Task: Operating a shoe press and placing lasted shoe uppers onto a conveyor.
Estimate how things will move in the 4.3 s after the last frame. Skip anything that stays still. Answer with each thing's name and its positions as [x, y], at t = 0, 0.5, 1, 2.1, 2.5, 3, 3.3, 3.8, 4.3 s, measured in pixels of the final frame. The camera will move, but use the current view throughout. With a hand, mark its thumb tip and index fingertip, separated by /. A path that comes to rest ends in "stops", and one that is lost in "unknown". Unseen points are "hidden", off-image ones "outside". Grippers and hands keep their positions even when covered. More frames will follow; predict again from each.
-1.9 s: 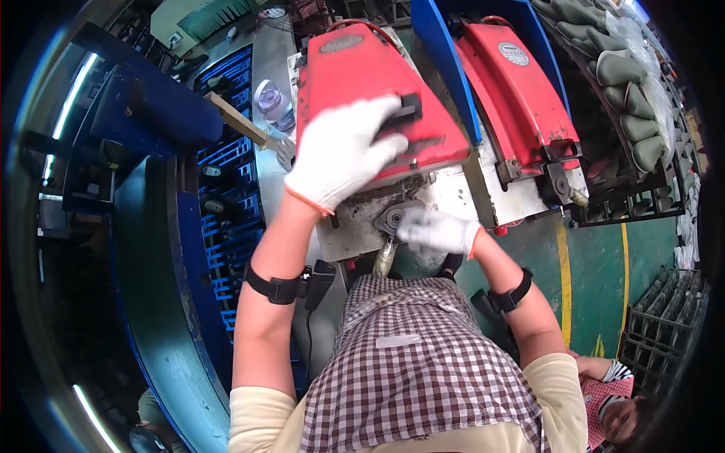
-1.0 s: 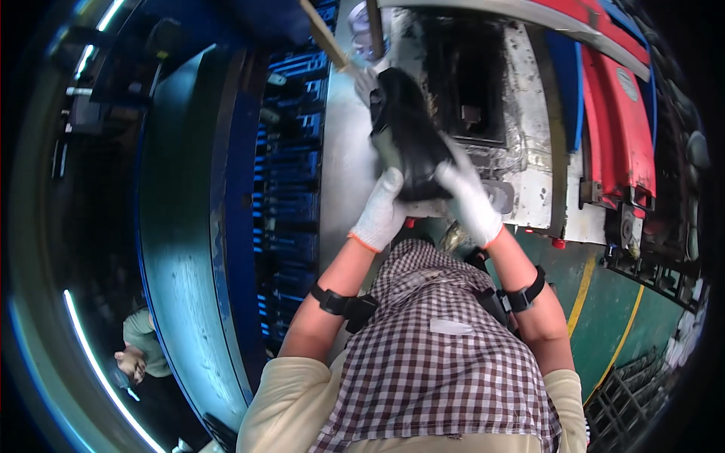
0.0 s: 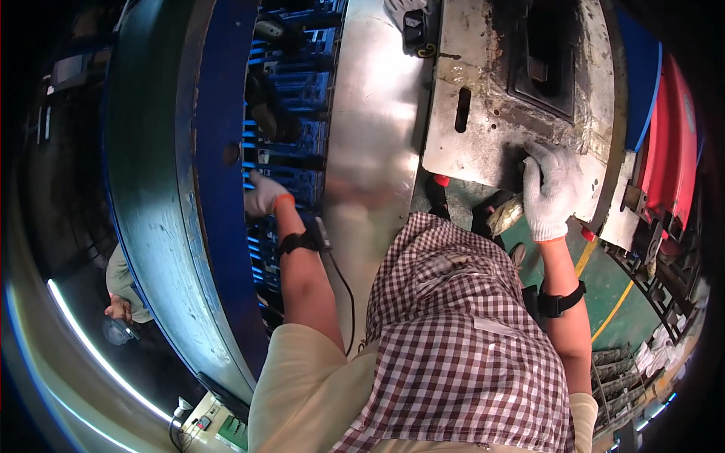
red press lid: hidden hidden hidden hidden [584, 39] [540, 25] [539, 24] [545, 26] [551, 27]
metal press locking lever: [507, 212] [507, 212] [507, 212] [507, 212] [507, 212] [541, 214] [570, 235] [655, 276] [655, 276]
metal press locking lever: [654, 249] [654, 249] [654, 249] [654, 249] [654, 249] [654, 249] [654, 249] [654, 249] [637, 241]
black lasted shoe: hidden [260, 210] [406, 124] [551, 35] hidden hidden hidden hidden hidden
left hand: [254, 168]/[234, 192] [248, 213]/[255, 208] [377, 193]/[408, 146] unknown
right hand: [532, 159]/[532, 146] [530, 157]/[528, 147] [440, 200]/[451, 127] [559, 76]/[582, 60] [525, 225]/[521, 215] [500, 198]/[475, 191] [492, 207]/[482, 206] [598, 214]/[590, 206] [645, 247]/[634, 247]

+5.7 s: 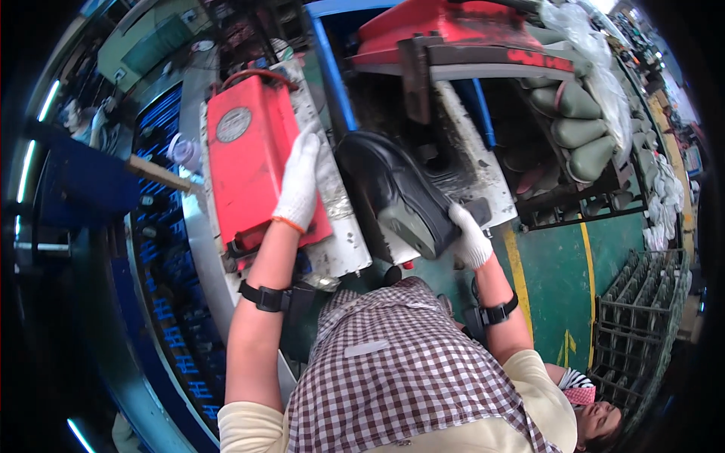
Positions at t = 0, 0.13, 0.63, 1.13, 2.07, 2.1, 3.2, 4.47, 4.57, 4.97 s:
black lasted shoe: [399, 195] [369, 226] [289, 271] [262, 299] [268, 315] [268, 315] [201, 326] [177, 304] [177, 304] hidden
black lasted shoe: hidden hidden hidden hidden hidden hidden hidden [213, 381] [223, 371] [238, 274]
left hand: [308, 133]/[315, 124] [304, 170]/[309, 150] [234, 266]/[216, 239] [210, 296]/[192, 286] [215, 311]/[200, 298] [215, 311]/[200, 298] [196, 320]/[195, 319] [224, 385]/[222, 383] [231, 384]/[230, 377] [257, 335]/[256, 294]
right hand: [450, 205]/[429, 195] [431, 228]/[405, 219] [356, 250]/[333, 252] [326, 273]/[310, 271] [331, 296]/[317, 280] [331, 297]/[317, 281] [288, 283]/[271, 271] [308, 278]/[287, 266] [303, 278]/[285, 267] [280, 331]/[267, 267]

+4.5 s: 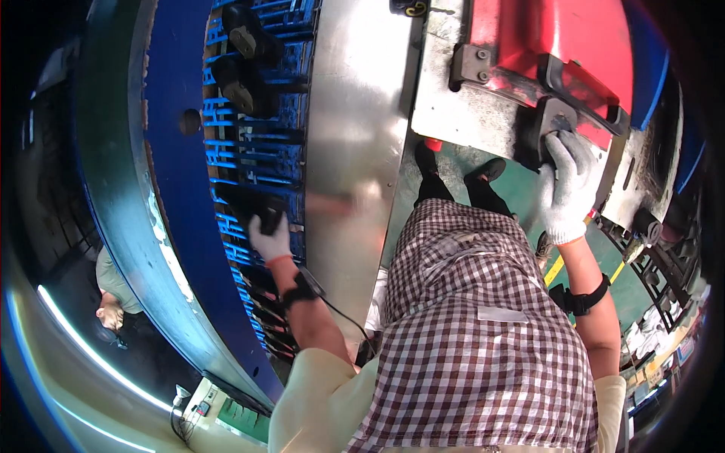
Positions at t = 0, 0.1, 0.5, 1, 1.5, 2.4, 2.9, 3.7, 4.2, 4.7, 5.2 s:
red press lid: [555, 51] [555, 51] [555, 51] [555, 51] [555, 51] [555, 51] [555, 51] [555, 51] [570, 1] outside outside
red press lid: hidden hidden hidden hidden hidden [691, 145] [675, 136] stops
metal press locking lever: [549, 136] [549, 136] [549, 136] [549, 136] [549, 136] hidden hidden hidden [549, 155] [534, 139] [543, 140]
black lasted shoe: [252, 206] [279, 199] [544, 115] [679, 142] [676, 110] hidden hidden hidden hidden hidden hidden
left hand: [266, 216]/[263, 211] [285, 223]/[284, 209] [505, 230]/[505, 147] unknown
right hand: [551, 165]/[551, 137] [550, 163]/[551, 137] [558, 251]/[579, 141] [669, 159]/[683, 149] [653, 141]/[665, 123] [654, 145]/[665, 141] [620, 233]/[610, 218] [638, 245]/[640, 245] [560, 177]/[557, 155] [520, 147]/[516, 130] [527, 146]/[526, 127]

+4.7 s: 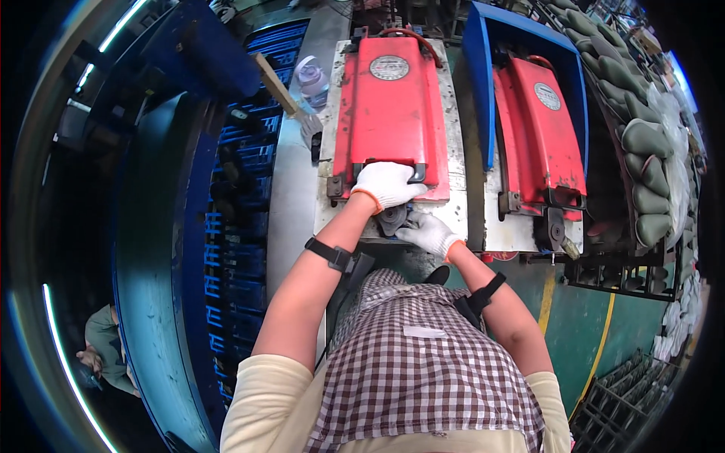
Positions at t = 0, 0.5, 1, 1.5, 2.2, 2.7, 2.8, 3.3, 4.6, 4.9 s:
red press lid: [391, 113] [387, 116] [388, 118] [389, 125] [390, 123] [392, 122] [389, 122] [390, 121] [402, 121] [405, 120]

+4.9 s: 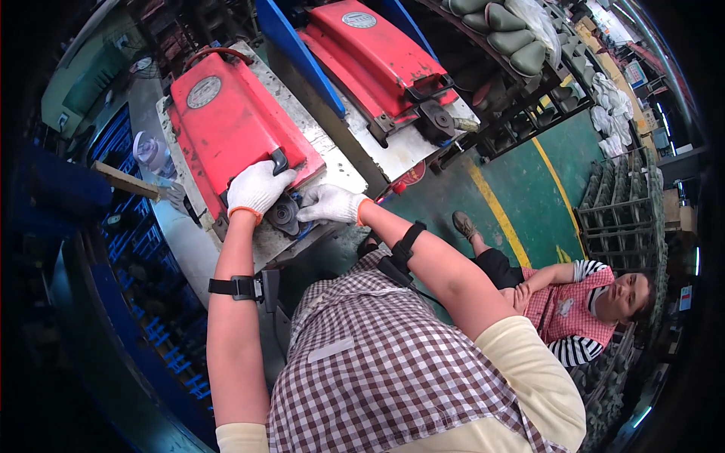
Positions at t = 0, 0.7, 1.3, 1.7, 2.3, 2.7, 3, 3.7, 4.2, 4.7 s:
red press lid: [238, 127] [237, 126] [229, 124] [208, 85] [173, 67] stops
metal press locking lever: [300, 208] [305, 207] [290, 238] [289, 249] stops
black lasted shoe: hidden hidden hidden [246, 162] [248, 130] [314, 214] [311, 235] [204, 311] [164, 318] [166, 323]
left hand: [293, 173]/[274, 180] [299, 171]/[280, 181] [286, 173]/[272, 175] [216, 96]/[205, 47] [169, 136]/[151, 107] [280, 196]/[247, 158] [278, 217]/[250, 187] [204, 318]/[205, 310] [181, 324]/[169, 337] [206, 391]/[218, 396]
right hand: [299, 217]/[311, 218] [301, 213]/[315, 217] [284, 267]/[305, 267] [265, 171]/[273, 157] [277, 134]/[271, 124] [392, 221]/[349, 210] [390, 228]/[343, 224] [265, 227]/[256, 209] [284, 216]/[273, 209] [280, 215]/[269, 210]

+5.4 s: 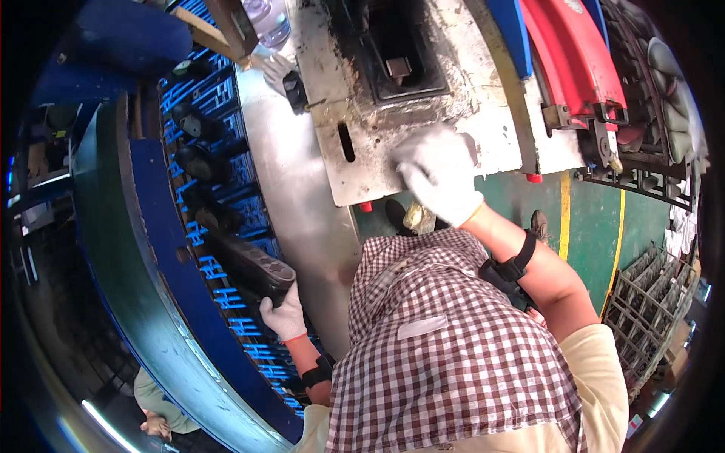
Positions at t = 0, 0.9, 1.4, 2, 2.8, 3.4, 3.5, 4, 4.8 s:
red press lid: outside outside outside [433, 15] [546, 32] hidden hidden hidden hidden
red press lid: [572, 57] [572, 57] [572, 57] [572, 57] [572, 57] [587, 39] [584, 34] hidden hidden
metal press locking lever: [421, 213] [421, 213] [421, 213] [427, 193] [460, 162] stops
metal press locking lever: [608, 156] [608, 156] [608, 156] [608, 156] [617, 153] [617, 171] [618, 180] [650, 183] [650, 183]
black lasted shoe: [252, 266] [394, 16] [438, 47] hidden hidden hidden hidden hidden hidden
right hand: [407, 166]/[403, 156] [378, 68]/[376, 34] [475, 127]/[474, 115] [419, 198]/[387, 193] [604, 148]/[605, 141] [585, 184]/[579, 185] [589, 187]/[586, 189] [567, 93]/[578, 78] [583, 185]/[547, 167]

